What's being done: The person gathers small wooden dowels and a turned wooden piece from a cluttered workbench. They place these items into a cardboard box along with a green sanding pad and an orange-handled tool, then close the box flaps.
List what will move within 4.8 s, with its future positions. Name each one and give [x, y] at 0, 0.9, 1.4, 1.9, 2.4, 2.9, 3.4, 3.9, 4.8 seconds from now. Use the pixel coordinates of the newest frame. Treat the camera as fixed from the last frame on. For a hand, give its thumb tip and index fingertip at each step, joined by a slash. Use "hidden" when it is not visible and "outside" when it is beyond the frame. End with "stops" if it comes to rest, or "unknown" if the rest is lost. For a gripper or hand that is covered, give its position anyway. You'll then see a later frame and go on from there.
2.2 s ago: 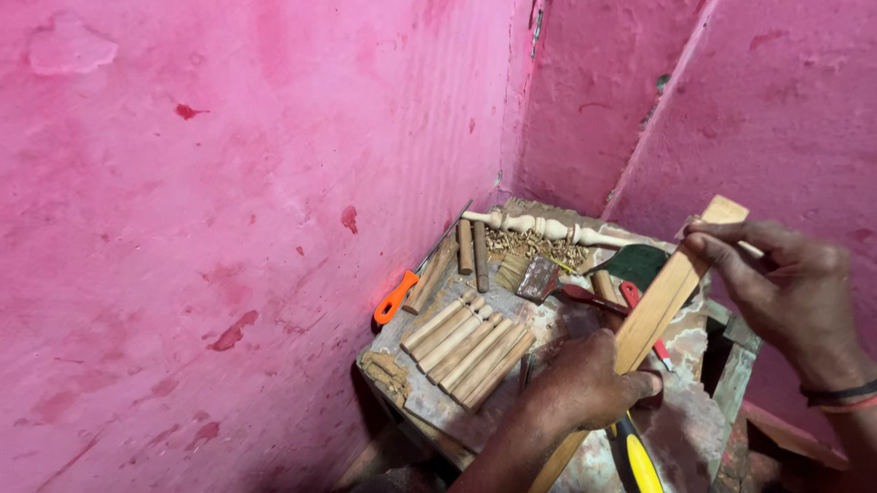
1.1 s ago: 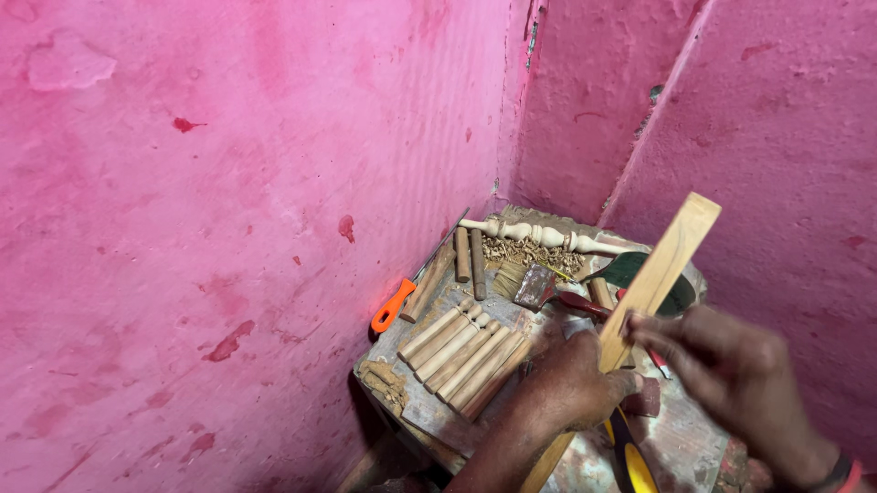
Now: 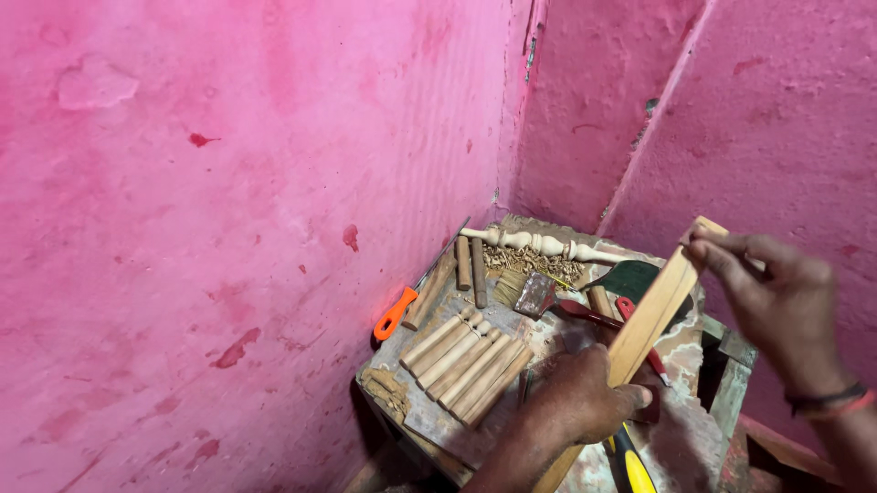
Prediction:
long flat wooden slat: [626, 356] [616, 353] [610, 348] [613, 348] [616, 351] [619, 351] [623, 356] [643, 359] [673, 391]
small folded sandpaper piece: [691, 238] [687, 241] [658, 288] [609, 341] [608, 351] [633, 316] [682, 250] [744, 215] [683, 269]
left hand: [643, 399]/[605, 382] [641, 398]/[640, 385] [633, 387]/[611, 379] [624, 394]/[587, 367] [629, 397]/[626, 388] [632, 410]/[623, 411] [635, 417]/[625, 420] [668, 354]/[626, 397] [612, 330]/[692, 436]
right hand: [701, 250]/[704, 235] [694, 263]/[690, 255] [697, 300]/[684, 306] [641, 354]/[632, 350] [638, 359]/[628, 340] [656, 330]/[647, 332] [699, 277]/[699, 285] [768, 233]/[759, 222] [704, 281]/[676, 299]

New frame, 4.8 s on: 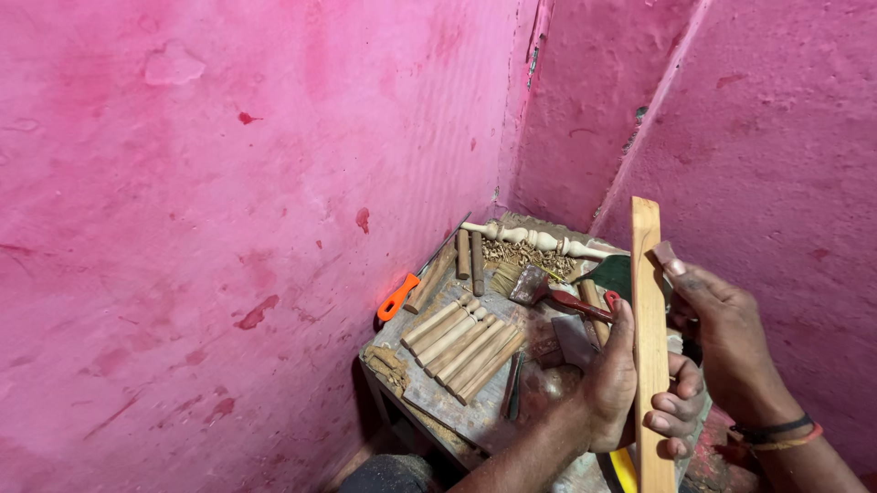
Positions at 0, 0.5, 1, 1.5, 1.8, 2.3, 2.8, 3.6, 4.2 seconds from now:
long flat wooden slat: [652, 359] [652, 377] [601, 375] [608, 374] [606, 381] [587, 380] [561, 373] [555, 370] [545, 370]
small folded sandpaper piece: [665, 255] [645, 266] [618, 262] [598, 298] [589, 265] [571, 247] [550, 258] [535, 276] [543, 279]
left hand: [601, 307]/[668, 397] [583, 252]/[620, 306] [558, 210]/[587, 199] [561, 217]/[589, 210] [560, 224]/[589, 216] [545, 239]/[569, 220] [522, 242]/[544, 220] [477, 243]/[528, 220] [477, 236]/[520, 218]
right hand: [682, 264]/[659, 282] [667, 272]/[638, 287] [644, 269]/[634, 258] [607, 289]/[607, 275] [601, 259]/[608, 259] [583, 238]/[593, 249] [558, 255]/[570, 261] [546, 271]/[555, 277] [553, 275]/[564, 291]

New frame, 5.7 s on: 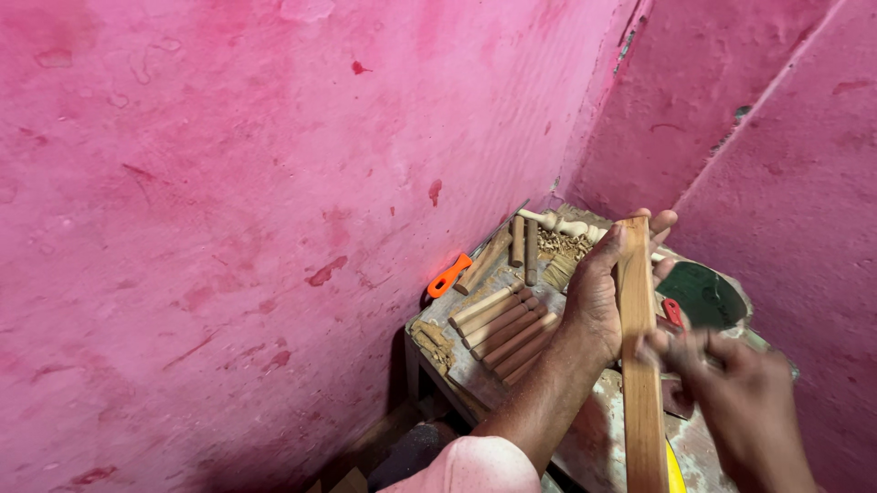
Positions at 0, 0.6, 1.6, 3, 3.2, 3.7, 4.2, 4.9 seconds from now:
long flat wooden slat: [640, 367] [633, 365] [625, 356] [650, 379] [639, 380] [643, 377] [647, 379] [677, 399]
small folded sandpaper piece: [644, 348] [641, 364] hidden [635, 243] [623, 279] [636, 246] [650, 410] [766, 336]
left hand: [621, 227]/[640, 218] [611, 226]/[631, 227] [606, 211]/[625, 206] [597, 232]/[648, 225] [589, 232]/[636, 223] [598, 231]/[640, 224] [607, 235]/[647, 224] [674, 320]/[708, 352]
right hand: [658, 339]/[657, 355] [653, 349]/[646, 368] [641, 271]/[629, 286] [653, 239]/[660, 250] [641, 274]/[652, 288] [650, 235]/[663, 249] [663, 393]/[666, 400] [802, 343]/[793, 334]

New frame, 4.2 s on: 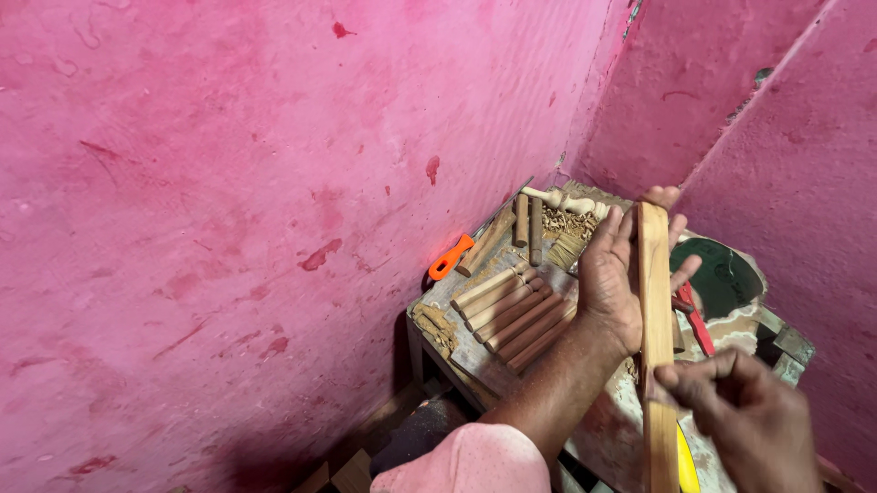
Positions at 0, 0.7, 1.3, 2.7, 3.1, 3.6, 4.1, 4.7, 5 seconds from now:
long flat wooden slat: [658, 356] [738, 380] [753, 358] [799, 401] [760, 384] [756, 377] stops
small folded sandpaper piece: [660, 388] [784, 308] [703, 340] hidden hidden hidden hidden hidden hidden
left hand: [614, 206]/[659, 192] [686, 294]/[723, 327] [687, 302]/[679, 321] [687, 299]/[679, 311] [674, 296]/[661, 308] [536, 340]/[510, 266] [553, 360]/[506, 273] [644, 282]/[613, 256] [747, 320]/[723, 291]
right hand: [674, 370]/[678, 377] [823, 315]/[814, 305] [733, 333]/[717, 333] [744, 346]/[740, 347] [725, 346]/[740, 342] [739, 354]/[754, 348] [781, 387]/[790, 367] [783, 353]/[755, 348] outside/[737, 300]

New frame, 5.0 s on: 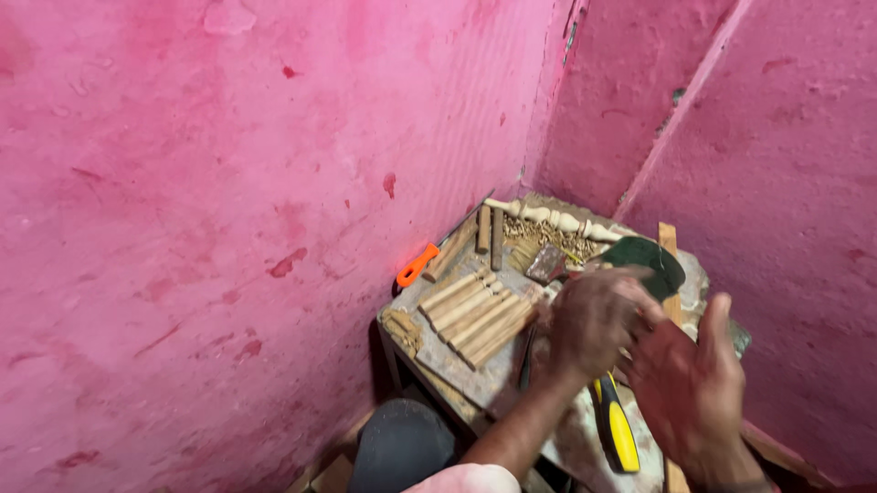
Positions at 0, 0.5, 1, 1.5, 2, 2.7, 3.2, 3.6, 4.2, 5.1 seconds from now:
left hand: [630, 294]/[623, 275] [688, 323]/[682, 261] [465, 292]/[458, 283] [466, 297]/[459, 275] [478, 300]/[452, 268] [496, 290]/[475, 267] [510, 310]/[489, 279] [515, 324]/[494, 273] [510, 352]/[488, 276] [492, 321]/[482, 274]
right hand: [725, 301]/[626, 279] [721, 283]/[638, 264] [636, 274]/[616, 278] [614, 293]/[597, 297] [607, 298]/[590, 303] [599, 304]/[585, 306] [596, 304]/[581, 306] stops

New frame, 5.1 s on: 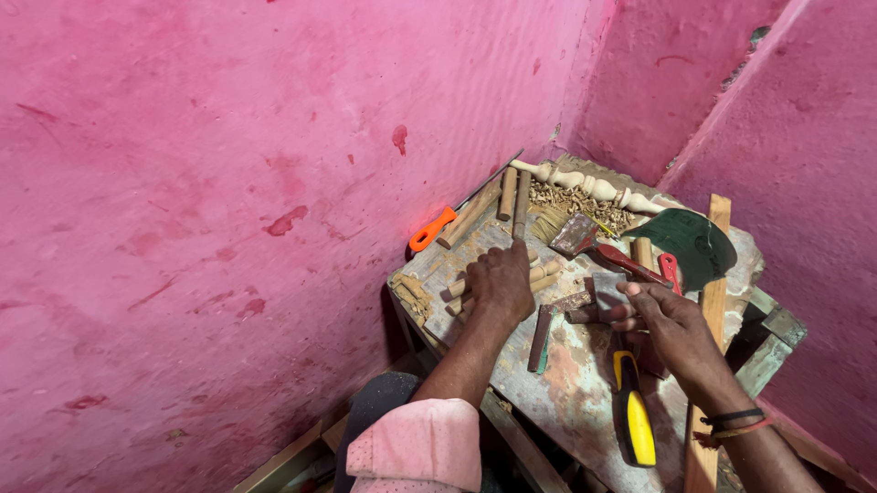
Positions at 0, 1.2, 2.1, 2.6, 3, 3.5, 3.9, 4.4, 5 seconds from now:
bunch of pale turned wooden dowels: [504, 282] [636, 297] [664, 294] [712, 310] [707, 309] [741, 305] [721, 307] [682, 311] [653, 329]
left hand: [517, 296]/[510, 244] [652, 280]/[641, 267] [662, 330]/[620, 237] [666, 268]/[652, 270] [619, 270]/[667, 272] [605, 266]/[667, 262] [623, 263]/[679, 267] [541, 243]/[542, 252] [321, 449]/[320, 420]
right hand: [635, 290]/[618, 291] [731, 301]/[662, 272] [646, 279]/[630, 270] [725, 281]/[735, 269] [713, 281]/[724, 266] [740, 285]/[755, 273] [713, 288]/[731, 268] [693, 286]/[698, 286] [643, 291]/[650, 294]

